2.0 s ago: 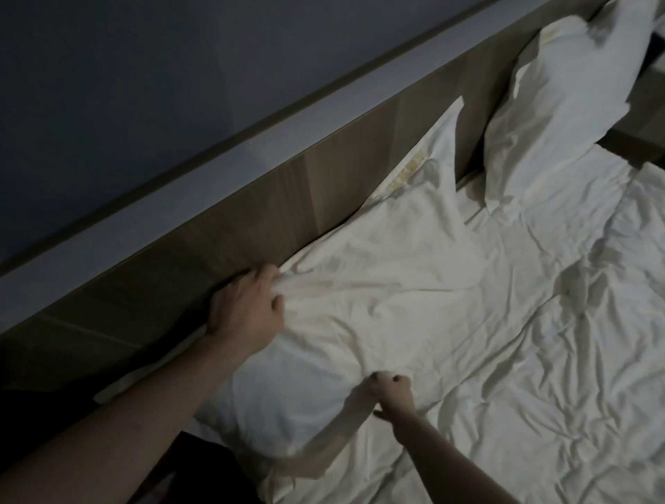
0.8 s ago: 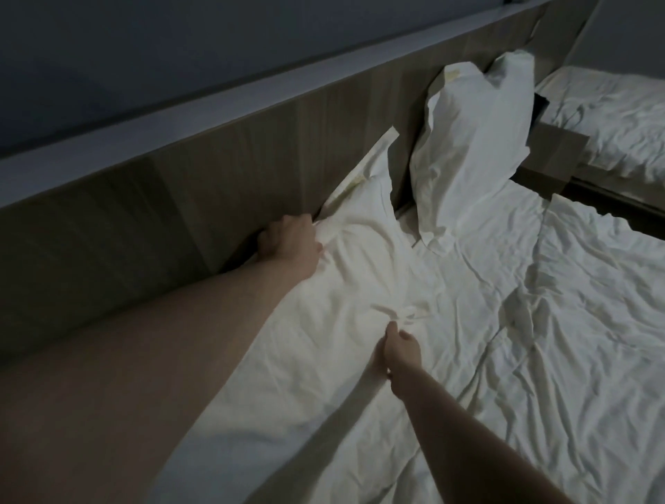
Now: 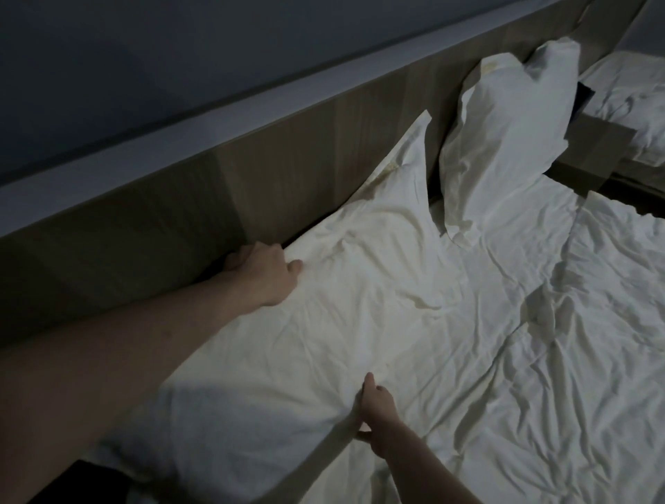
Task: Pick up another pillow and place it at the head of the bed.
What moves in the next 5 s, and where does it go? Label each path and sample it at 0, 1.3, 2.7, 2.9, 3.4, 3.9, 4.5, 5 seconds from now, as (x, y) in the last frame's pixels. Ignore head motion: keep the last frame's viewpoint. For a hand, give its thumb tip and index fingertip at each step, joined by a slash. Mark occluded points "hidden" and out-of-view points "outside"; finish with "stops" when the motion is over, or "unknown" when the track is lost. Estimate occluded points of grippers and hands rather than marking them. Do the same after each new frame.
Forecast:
white pillow: (306, 333) (292, 334) (282, 350) (283, 351) (293, 337) (277, 333) (278, 340) (274, 343)
left hand: (296, 260)/(272, 259) (181, 291)/(163, 294) (89, 383)/(76, 389) (101, 392)/(90, 383) (204, 424)/(216, 350) (222, 417)/(212, 348) (251, 354)/(232, 305) (244, 368)/(228, 311)
right hand: (368, 378)/(356, 393) (316, 446)/(306, 458) outside outside (289, 429)/(329, 376) (389, 285)/(414, 276) (374, 216)/(401, 202) (396, 298)/(416, 295)

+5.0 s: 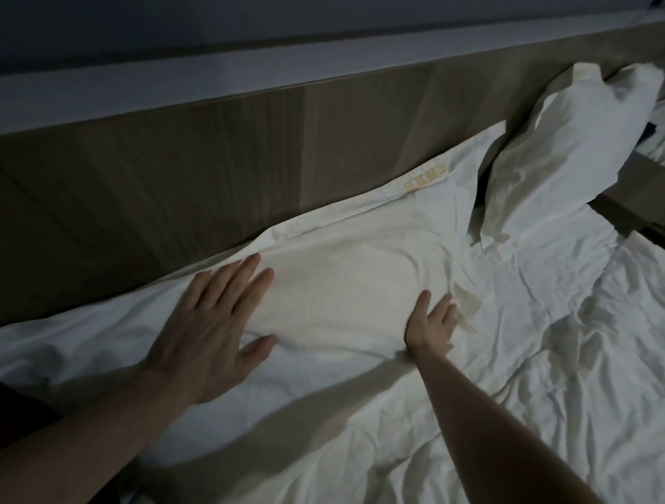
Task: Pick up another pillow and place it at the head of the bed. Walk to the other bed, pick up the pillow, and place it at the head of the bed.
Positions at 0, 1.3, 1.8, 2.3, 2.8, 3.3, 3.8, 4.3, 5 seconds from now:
white pillow: (296, 317) (323, 291) stops
left hand: (269, 336)/(262, 272) (240, 448)/(252, 361) outside unknown
right hand: (426, 297)/(445, 298) (350, 403)/(346, 404) outside unknown

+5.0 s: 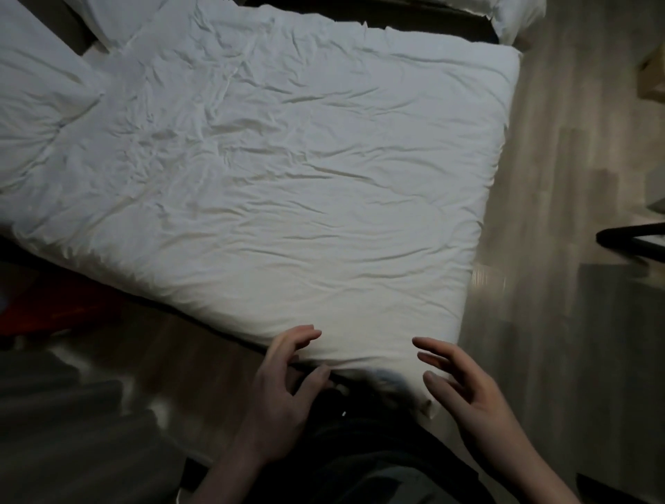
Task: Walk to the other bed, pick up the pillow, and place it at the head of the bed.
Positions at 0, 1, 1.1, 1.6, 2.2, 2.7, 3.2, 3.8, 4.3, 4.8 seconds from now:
left hand: (323, 367)/(320, 334) (659, 333)/(628, 300) outside/(649, 285) (641, 217)/(608, 198) outside/(660, 55) outside outside outside outside outside
right hand: (427, 378)/(417, 344) outside outside outside outside outside outside outside outside outside

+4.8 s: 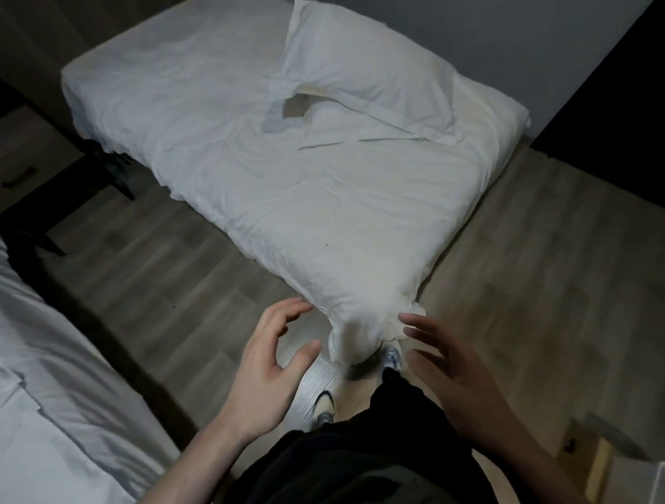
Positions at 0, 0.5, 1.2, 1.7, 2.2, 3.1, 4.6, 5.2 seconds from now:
white pillow: (374, 68) (374, 68) (374, 68) (374, 68) (374, 68) (374, 68) (330, 90) (338, 109)
left hand: (316, 339)/(315, 305) (352, 224)/(340, 203) (234, 131)/(240, 125) (187, 123)/(198, 115) (157, 82)/(171, 78) (281, 55)/(283, 51) (245, 89)/(242, 87) (270, 86)/(273, 83)
right hand: (407, 355)/(401, 321) (424, 202)/(412, 180) (298, 145)/(298, 128) (257, 138)/(258, 120) (218, 105)/(222, 93) (278, 84)/(287, 77) (279, 89)/(287, 83) (282, 77)/(291, 68)

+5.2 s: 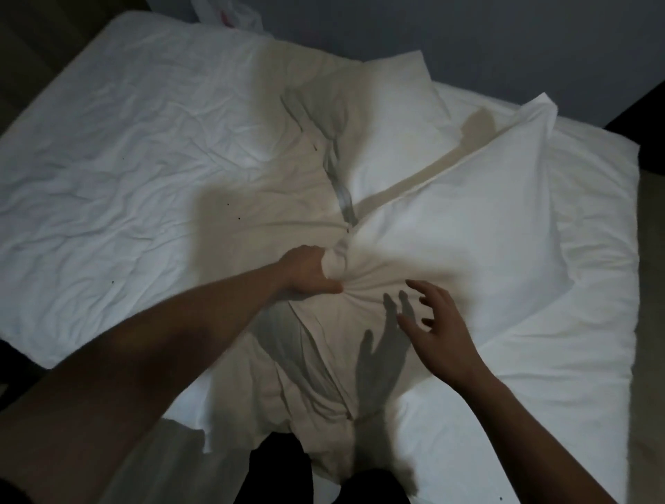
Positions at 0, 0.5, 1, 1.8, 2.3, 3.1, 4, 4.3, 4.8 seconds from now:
white pillow: (436, 260) (398, 380) (368, 430) (366, 435) (396, 456) outside (472, 502) (429, 488) (360, 459)
left hand: (344, 290)/(327, 255) (288, 475)/(307, 449) (232, 463)/(228, 458) (230, 463)/(213, 469) outside/(210, 502) outside outside outside outside
right hand: (399, 315)/(405, 282) (425, 395)/(428, 375) (418, 498)/(418, 468) outside outside/(549, 493) (496, 489)/(493, 473) (587, 495)/outside outside outside

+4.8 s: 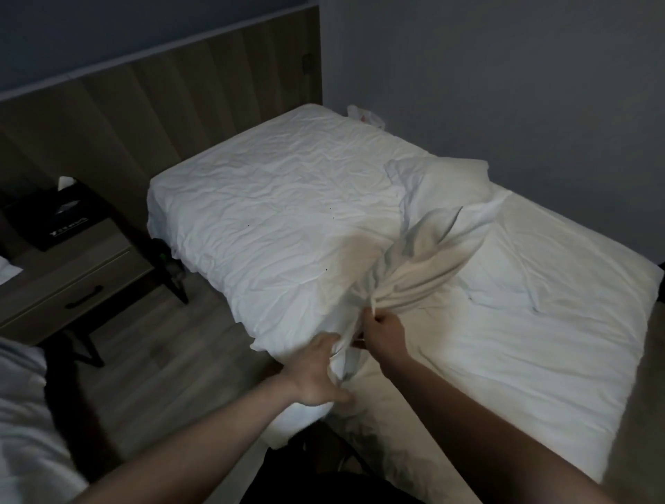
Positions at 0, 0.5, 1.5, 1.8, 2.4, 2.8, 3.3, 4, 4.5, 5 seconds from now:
white pillow: (374, 307) (352, 282) (242, 204) (229, 176) (210, 177) (175, 151) (149, 99) (142, 110) (135, 109) (131, 103)
left hand: (351, 394)/(338, 341) (293, 327)/(290, 330) (159, 169)/(158, 182) (162, 151)/(158, 154) (158, 123)/(155, 123) (122, 105)/(118, 116) (85, 94)/(87, 99) (85, 113)/(86, 121) (61, 106)/(67, 121) (64, 107)/(61, 105)
right hand: (366, 307)/(357, 329) (359, 281)/(349, 249) (271, 160)/(272, 167) (249, 144)/(252, 152) (264, 146)/(273, 159) (243, 129)/(245, 137) (190, 68)/(193, 77) (164, 69)/(167, 73) (162, 91)/(174, 73) (162, 93)/(170, 83)

